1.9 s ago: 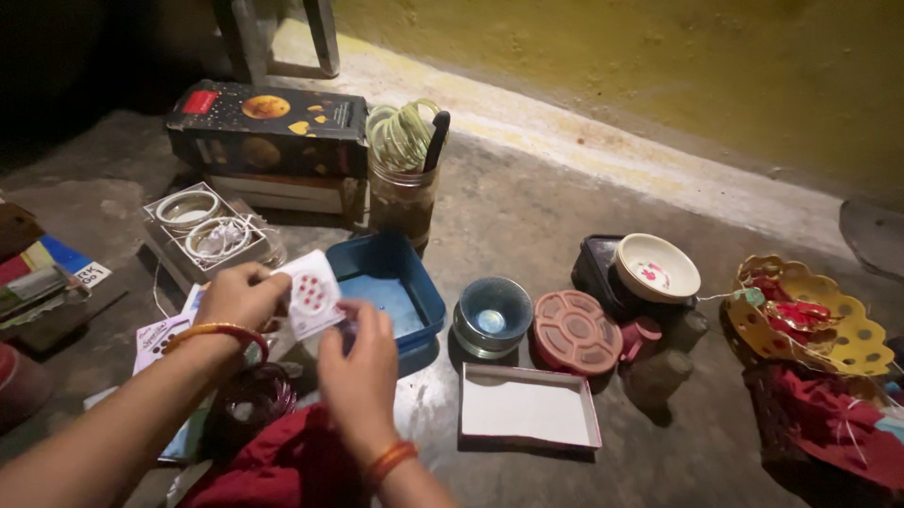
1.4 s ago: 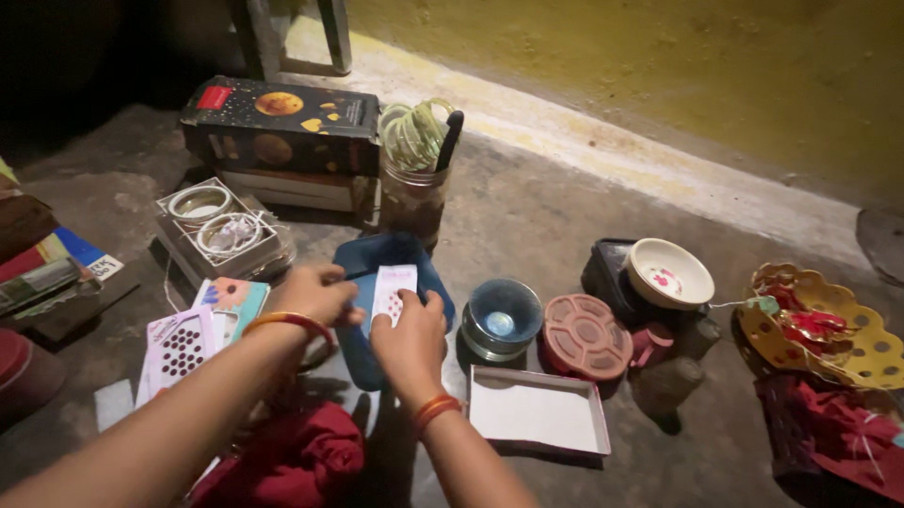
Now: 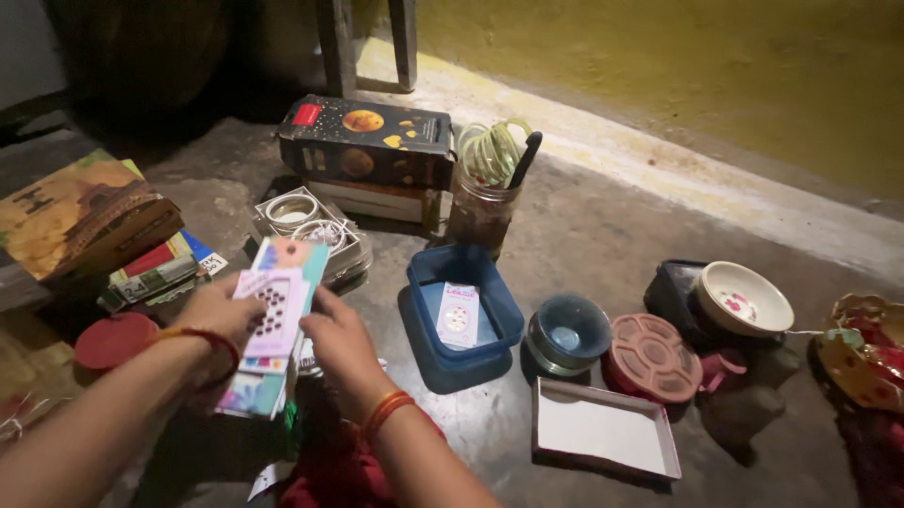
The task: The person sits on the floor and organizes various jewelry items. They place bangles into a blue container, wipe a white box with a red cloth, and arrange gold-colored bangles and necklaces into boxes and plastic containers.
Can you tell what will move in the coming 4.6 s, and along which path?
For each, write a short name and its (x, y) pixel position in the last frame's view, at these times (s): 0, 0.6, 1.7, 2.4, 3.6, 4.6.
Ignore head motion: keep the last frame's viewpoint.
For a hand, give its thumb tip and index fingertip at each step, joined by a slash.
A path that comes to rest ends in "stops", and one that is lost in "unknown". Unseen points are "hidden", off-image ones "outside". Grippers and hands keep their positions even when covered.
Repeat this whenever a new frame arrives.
stack of colorful bindi cards: (273, 322) (457, 275) (461, 301) (465, 322) stops
packet of green bangles: hidden (363, 371) (363, 371) (304, 356) (438, 296) (447, 292)
bunch of red and silver bangles: (352, 399) (352, 399) (352, 399) (352, 399) (352, 399) (351, 370)
left hand: (263, 307)/(273, 287) (435, 259)/(437, 271) (443, 268)/(448, 278) (288, 332)/(286, 350) (420, 252)/(412, 274) (341, 322)/(342, 350)
right hand: (303, 317)/(293, 283) (477, 280)/(462, 255) (459, 313)/(463, 303) (322, 318)/(331, 349) (447, 277)/(449, 277) (372, 338)/(368, 353)

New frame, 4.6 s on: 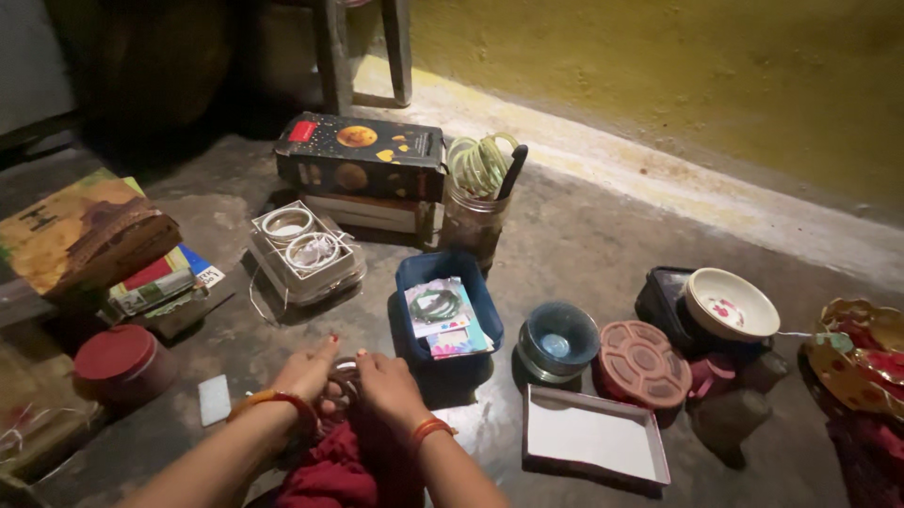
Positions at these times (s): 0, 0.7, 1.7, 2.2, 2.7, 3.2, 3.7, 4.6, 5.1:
bunch of red and silver bangles: (340, 382) (343, 396) (286, 376) (288, 359) (341, 370) (391, 302) (456, 301) (434, 297) (434, 308)
red cloth: (339, 466) (339, 466) (320, 478) (306, 329) (396, 382) (371, 460) stops
left hand: (333, 335)/(335, 363) (345, 426)/(343, 359) (298, 346)/(288, 331) (327, 364)/(324, 302) (348, 360)/(356, 275) (393, 311)/(388, 261) (441, 292)/(462, 254) (462, 342)/(467, 287) (404, 318)/(398, 327)
right hand: (362, 350)/(360, 365) (376, 351)/(351, 378) (287, 474)/(326, 404) (301, 349)/(321, 307) (386, 333)/(367, 335) (423, 327)/(407, 327) (459, 269)/(449, 289) (477, 282)/(471, 293) (473, 294)/(474, 299)

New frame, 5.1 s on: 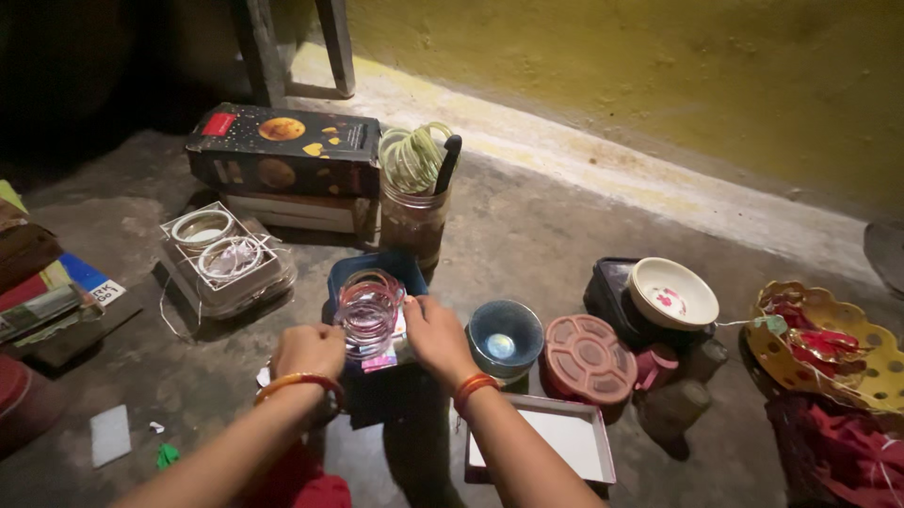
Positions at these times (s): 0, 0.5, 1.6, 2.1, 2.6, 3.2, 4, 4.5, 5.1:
blue plastic container: (377, 310) (377, 317) (349, 288) (576, 307) (810, 376) (780, 454) (722, 430) (736, 445) (736, 445)
left hand: (337, 328)/(334, 337) (342, 299)/(344, 330) (266, 231)/(305, 253) (496, 242)/(520, 281) (761, 317)/(714, 366) (750, 395)/(723, 446) (699, 386)/(680, 407) (647, 374)/(627, 375) (407, 333)/(395, 330)
right hand: (410, 298)/(415, 303) (419, 289)/(412, 304) (409, 211)/(387, 266) (621, 235)/(565, 285) outside/(811, 382) (878, 448)/(794, 463) (781, 413)/(713, 420) (673, 341)/(678, 353) (437, 327)/(423, 339)

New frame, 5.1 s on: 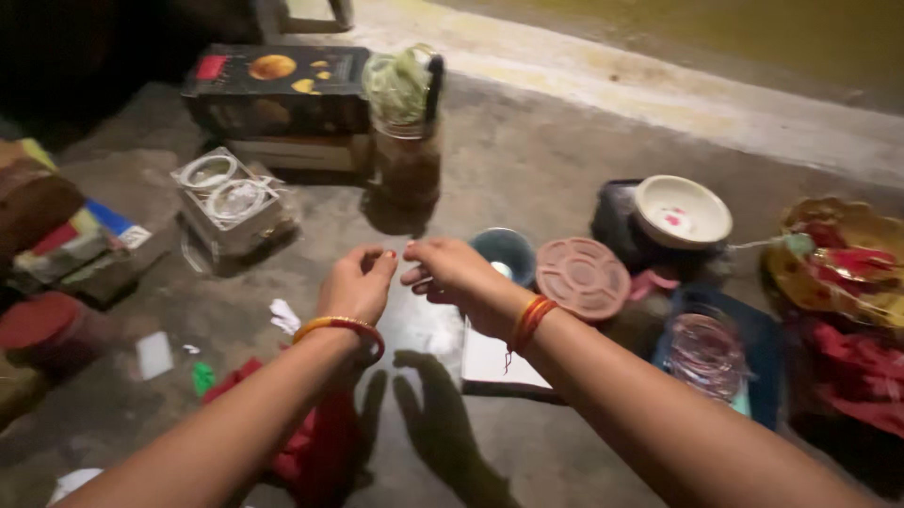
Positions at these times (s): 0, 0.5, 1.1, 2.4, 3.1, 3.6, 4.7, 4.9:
crumpled paper scrap with string: (239, 199) (239, 199) (226, 197) outside outside hidden hidden hidden
left hand: (390, 255)/(383, 255) (226, 260)/(223, 255) (218, 261)/(221, 239) outside outside outside (248, 259)/(233, 231) (241, 266)/(234, 236)
right hand: (415, 247)/(405, 260) (241, 249)/(255, 234) (226, 244)/(227, 217) outside outside outside (251, 253)/(236, 225) (242, 259)/(232, 232)

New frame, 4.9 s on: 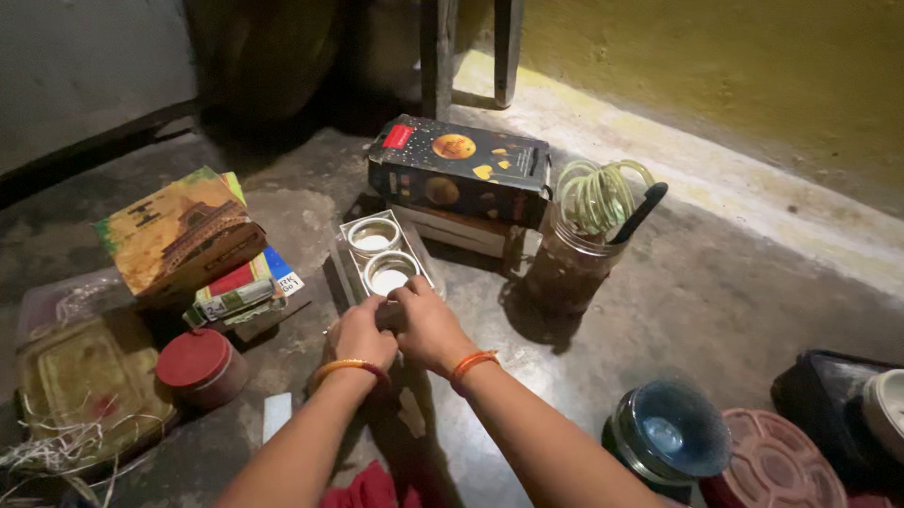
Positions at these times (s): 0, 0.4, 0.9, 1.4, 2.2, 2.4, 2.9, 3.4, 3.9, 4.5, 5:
red cloth: (370, 490) (370, 490) (370, 490) (370, 490) (397, 467) (393, 407) (404, 354) (431, 309) (356, 410) (428, 324) (431, 436)
white cardboard bangle box: (383, 258) (383, 268) (362, 299) (338, 366) (297, 404) (322, 402) (370, 397) (387, 404) (318, 354) (378, 356) (371, 410)
left hand: (385, 332)/(385, 299) (385, 327)/(382, 307) (332, 296)/(345, 309) (299, 387)/(318, 389) (248, 420)/(264, 433) (271, 414)/(282, 411) (313, 399)/(325, 402) (328, 401)/(339, 402) (251, 374)/(267, 359) (316, 366)/(326, 346) (317, 413)/(326, 395)
right hand: (394, 330)/(390, 298) (405, 315)/(402, 306) (396, 372)/(392, 366) outside/(355, 477) (419, 479)/(408, 446) (405, 410)/(410, 366) (429, 332)/(435, 302) (457, 287)/(455, 266) (382, 412)/(382, 388) (448, 282)/(457, 272) (411, 361)/(420, 361)

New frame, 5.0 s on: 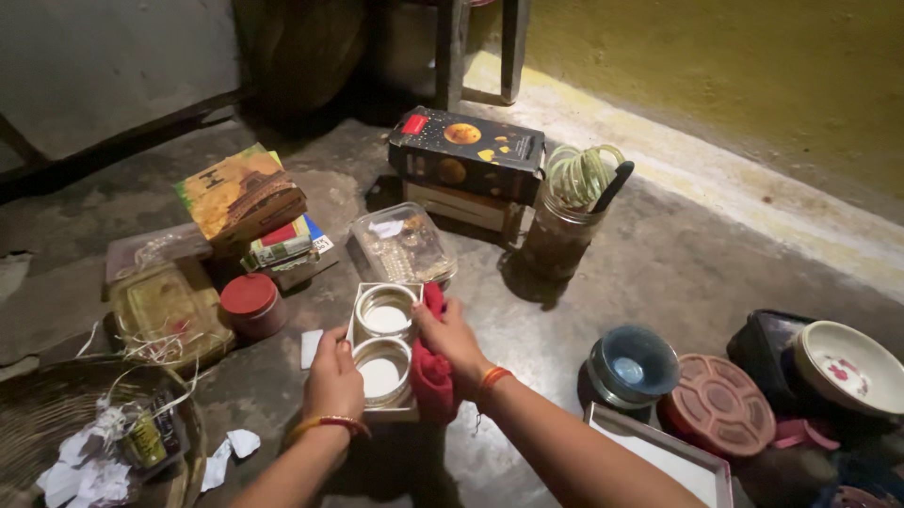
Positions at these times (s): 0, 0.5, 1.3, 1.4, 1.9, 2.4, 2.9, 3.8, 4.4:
red cloth: (432, 360) (445, 368) (435, 370) (437, 370) (429, 375) (446, 365) (452, 369) (446, 369) (465, 389)
white cardboard bangle box: (384, 347) (407, 340) (414, 332) (414, 333) (416, 329) (429, 328) (415, 344) (422, 339) (433, 353)
set of white and gold bangles: (381, 371) (402, 346) (405, 346) (405, 347) (398, 352) (398, 351) (362, 274) (412, 312) (410, 326)
set of white and gold bangles: (387, 310) (387, 310) (387, 310) (387, 310) (387, 310) (387, 310) (387, 310) (424, 308) (420, 330)
left hand: (344, 343)/(349, 332) (410, 400)/(395, 383) (393, 408)/(412, 395) (397, 403)/(420, 385) (393, 394)/(398, 383) (410, 368)/(404, 342) (380, 270)/(350, 262) (424, 354)/(423, 303) (409, 334)/(383, 304)
right hand: (418, 303)/(425, 308) (439, 315)/(445, 320) (439, 311)/(451, 315) (440, 311)/(451, 317) (439, 310)/(452, 317) (453, 312)/(446, 315) (452, 308)/(446, 312) (440, 306)/(430, 304) (453, 351)/(467, 341)

